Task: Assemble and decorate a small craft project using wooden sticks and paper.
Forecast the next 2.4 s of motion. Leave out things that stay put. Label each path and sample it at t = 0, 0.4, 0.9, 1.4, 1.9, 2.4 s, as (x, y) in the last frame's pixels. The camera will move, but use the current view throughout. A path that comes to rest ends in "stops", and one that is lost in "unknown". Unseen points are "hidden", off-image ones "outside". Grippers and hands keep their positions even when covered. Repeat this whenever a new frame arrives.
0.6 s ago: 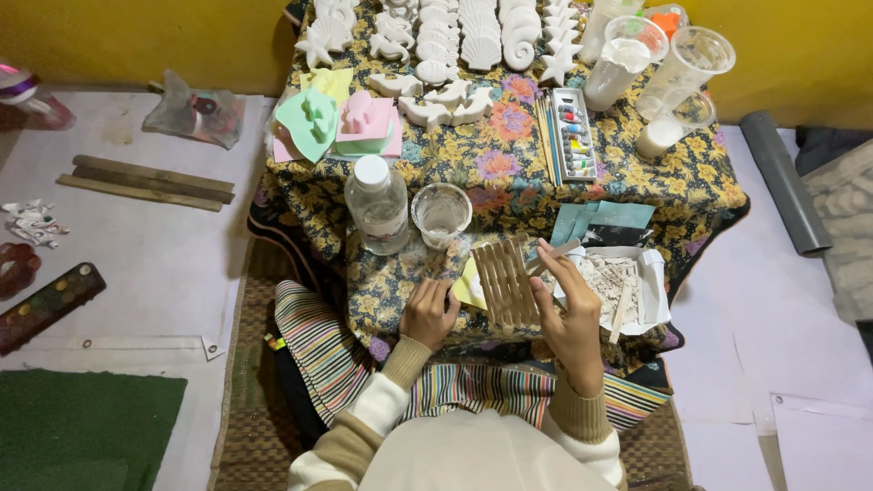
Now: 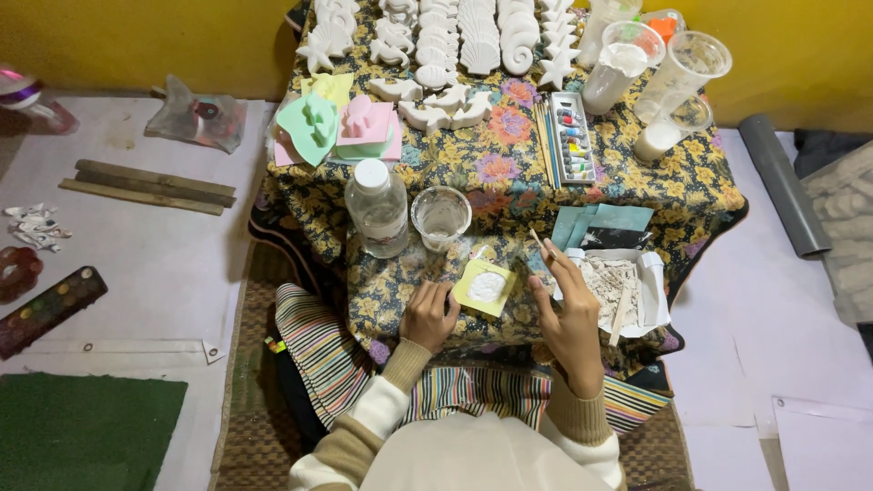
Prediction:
woven wooden stick panel: (544, 259) (543, 260) (512, 277) (512, 280) (544, 259) (513, 276)

